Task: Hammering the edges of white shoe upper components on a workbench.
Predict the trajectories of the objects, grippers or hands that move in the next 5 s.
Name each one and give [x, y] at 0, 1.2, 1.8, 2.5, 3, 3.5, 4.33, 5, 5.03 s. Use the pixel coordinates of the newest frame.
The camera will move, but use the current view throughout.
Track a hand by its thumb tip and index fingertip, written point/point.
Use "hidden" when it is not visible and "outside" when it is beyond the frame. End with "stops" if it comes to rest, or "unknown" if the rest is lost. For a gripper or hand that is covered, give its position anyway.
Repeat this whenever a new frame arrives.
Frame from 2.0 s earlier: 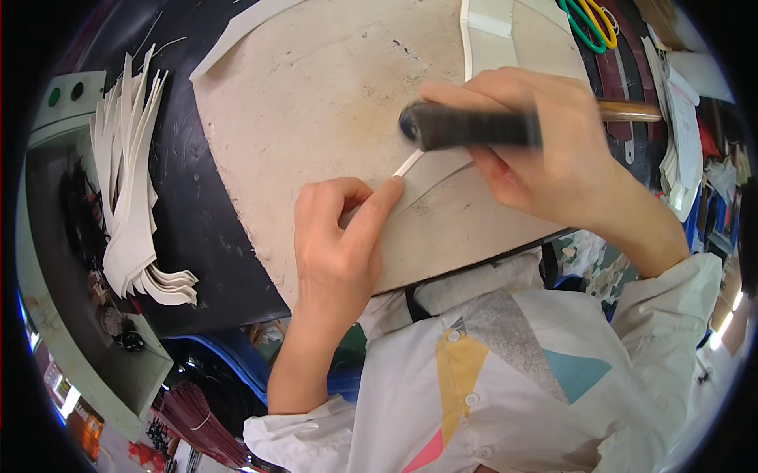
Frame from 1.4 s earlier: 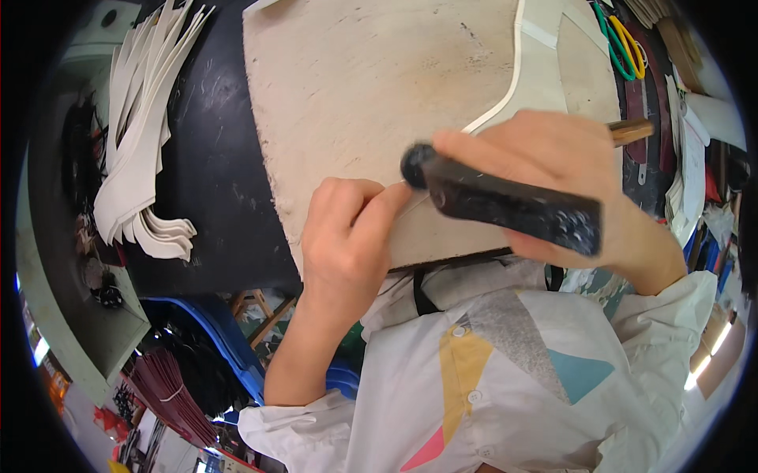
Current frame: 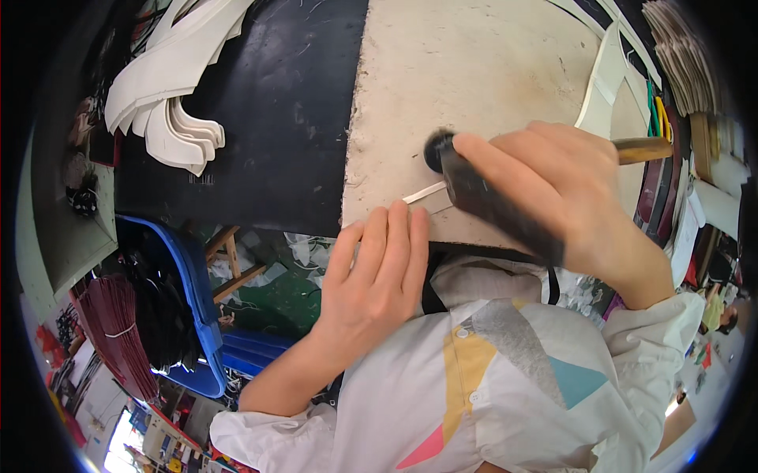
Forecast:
black-headed hammer with wooden handle: [495, 203] [636, 161] [639, 127] [636, 114] [625, 125] [651, 93] [644, 99] [630, 105] [628, 106]
white curved shoe upper piece: [436, 199] hidden [566, 127] [548, 131] [548, 134] [539, 122] [521, 187] [515, 194] [512, 202]
right hand: [500, 192]/[459, 141] [622, 163]/[631, 138] [630, 140]/[631, 108] [629, 135]/[626, 95] [618, 140]/[613, 104] [645, 107]/[646, 80] [631, 109]/[628, 74] [621, 127]/[615, 82] [621, 127]/[615, 82]

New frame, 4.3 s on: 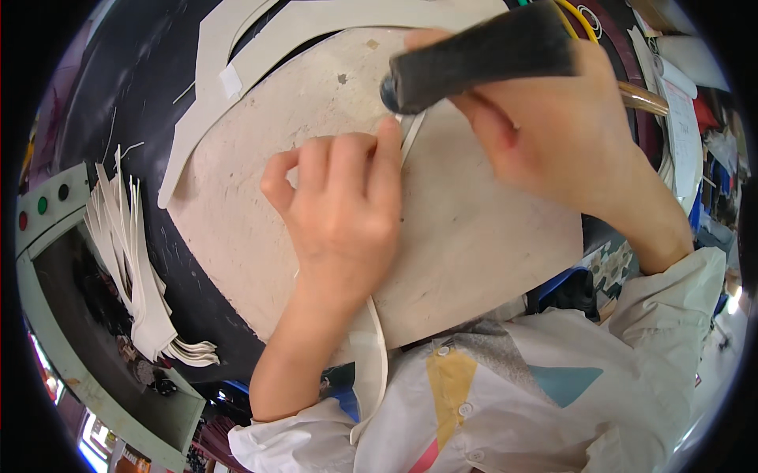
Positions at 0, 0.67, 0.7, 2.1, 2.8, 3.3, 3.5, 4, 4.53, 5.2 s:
black-headed hammer with wooden handle: [480, 57] [454, 103] [449, 110] [422, 224] [380, 274] [370, 301] [364, 277] [472, 110] [472, 139] [709, 87]
white curved shoe upper piece: [367, 317] [379, 307] [382, 313] [397, 285] [404, 280] [420, 279] [417, 274] [155, 313] [154, 303] [154, 303]
white curved shoe upper piece: [284, 28] [284, 28] [284, 28] [284, 28] [284, 28] [284, 28] [284, 28] [284, 28] [282, 30] [357, 469]
left hand: [376, 170]/[386, 133] [367, 202]/[370, 176] [369, 204]/[372, 177] [345, 283]/[349, 248] [340, 313]/[337, 290] [363, 338]/[357, 316] [381, 358]/[382, 336] [125, 364]/[125, 357] [179, 132]/[156, 130] [225, 424]/[223, 385]
right hand: [474, 87]/[414, 59] [469, 137]/[392, 113] [466, 140]/[389, 116] [429, 206]/[354, 194] [396, 260]/[315, 253] [383, 287]/[307, 285] [383, 276]/[320, 285] [465, 123]/[444, 96] [474, 156]/[441, 124] [684, 82]/[690, 68]

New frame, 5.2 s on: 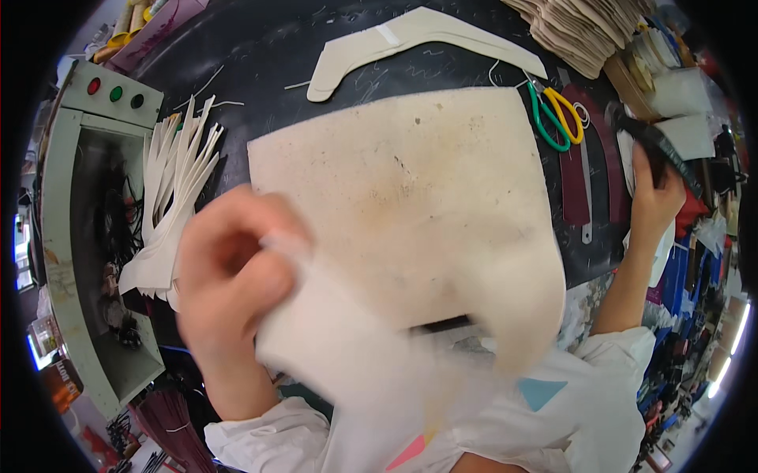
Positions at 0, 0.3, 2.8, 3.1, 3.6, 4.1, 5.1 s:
black-headed hammer with wooden handle: [655, 144] [464, 195] [418, 190] [402, 201] [452, 207] [445, 196] [393, 238]
white curved shoe upper piece: [379, 367] [465, 260] [463, 259] [463, 259] [467, 275] [462, 278] [410, 268]
left hand: [310, 257]/[323, 231] [381, 221]/[375, 207] unknown
right hand: [633, 146]/[642, 135] [471, 202]/[438, 175] [434, 211]/[406, 195] [415, 219]/[393, 205] [457, 209]/[435, 180] [454, 212]/[414, 184] [400, 247]/[360, 206]

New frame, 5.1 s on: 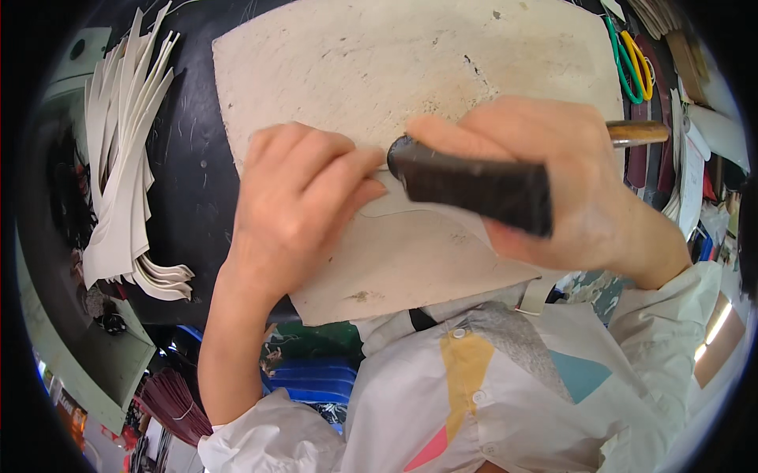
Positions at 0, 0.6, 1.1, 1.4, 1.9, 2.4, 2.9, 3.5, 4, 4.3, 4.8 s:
black-headed hammer with wooden handle: [471, 186] [449, 177] [446, 166] [428, 162] [447, 197] [414, 220] [411, 200] [528, 111] [548, 133] [540, 147] [527, 130]
white curved shoe upper piece: [474, 225] [447, 210] [443, 204] [436, 204] [495, 245] [527, 283] [538, 271] [517, 234] [447, 261] [446, 263] [442, 268]
left hand: [361, 190]/[371, 160] [360, 198]/[355, 177] [363, 203]/[353, 186] [361, 210]/[350, 195] [370, 215]/[351, 205] [365, 222]/[353, 211] [369, 222]/[357, 214] [364, 81]/[360, 82] [433, 144]/[431, 135] [432, 159]/[436, 135] [431, 162]/[428, 146]
right hand: [475, 199]/[418, 127] [474, 176]/[390, 139] [461, 169]/[367, 139] [452, 175]/[367, 147] [439, 190]/[343, 159] [428, 209]/[355, 160] [426, 207]/[361, 159] [529, 133]/[484, 104] [555, 140]/[515, 102] [553, 151]/[503, 94] [540, 147]/[484, 100]

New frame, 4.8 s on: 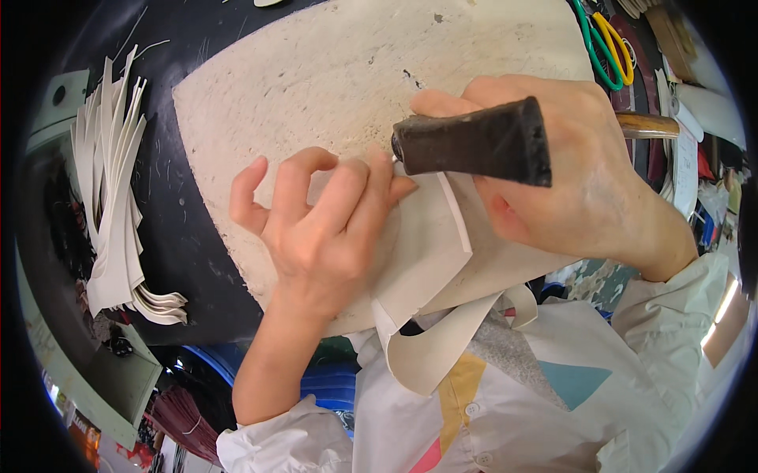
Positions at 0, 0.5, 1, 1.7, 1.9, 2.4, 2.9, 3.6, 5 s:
black-headed hammer with wooden handle: [474, 142] [472, 156] [471, 206] [505, 211] [471, 187] [496, 221] [476, 191] [518, 158] [562, 194]
white curved shoe upper piece: [405, 286] [407, 290] [408, 296] [422, 301] [418, 301] [432, 311] [428, 299] [429, 297] [436, 293]
left hand: [387, 181]/[378, 168] [396, 190]/[383, 180] [393, 193]/[380, 184] [403, 206]/[398, 195] [407, 201]/[393, 193] [403, 206]/[401, 205] [410, 227]/[399, 214] [390, 252]/[395, 231] [427, 247]/[425, 170]
right hand: [493, 156]/[419, 118] [474, 172]/[412, 124] [477, 173]/[403, 125] [463, 174]/[401, 110] [461, 174]/[404, 126] [473, 183]/[422, 126] [469, 196]/[425, 149] [510, 155]/[474, 123] [466, 249]/[481, 221]

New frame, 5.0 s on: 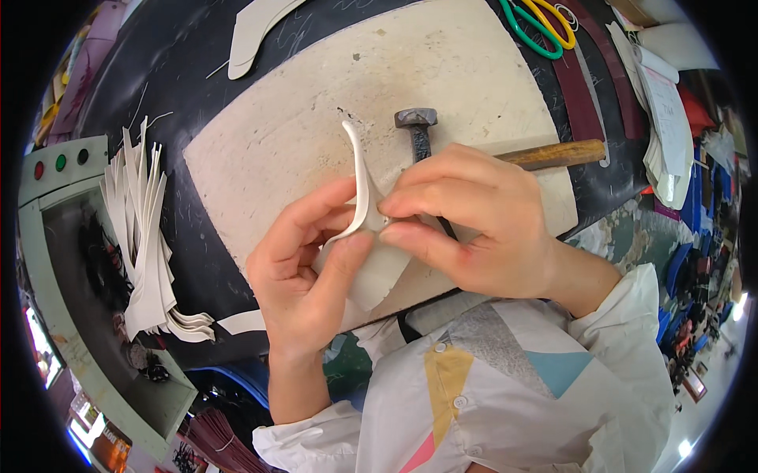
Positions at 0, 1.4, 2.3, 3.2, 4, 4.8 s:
black-headed hammer with wooden handle: [474, 168] [454, 62] [414, 183] [393, 210] [388, 252] [404, 154]
white curved shoe upper piece: [373, 272] [407, 189] [379, 242] [377, 259] [370, 276] [396, 205]
left hand: [362, 237]/[347, 179] [384, 172]/[403, 142] [358, 207]/[362, 186] [354, 235]/[352, 212] [338, 269]/[342, 248] [344, 239]/[358, 210]
right hand: [397, 234]/[394, 207] [459, 111]/[418, 69] [438, 174]/[379, 132] [420, 201]/[351, 174] [405, 227]/[340, 204] [421, 175]/[357, 150]

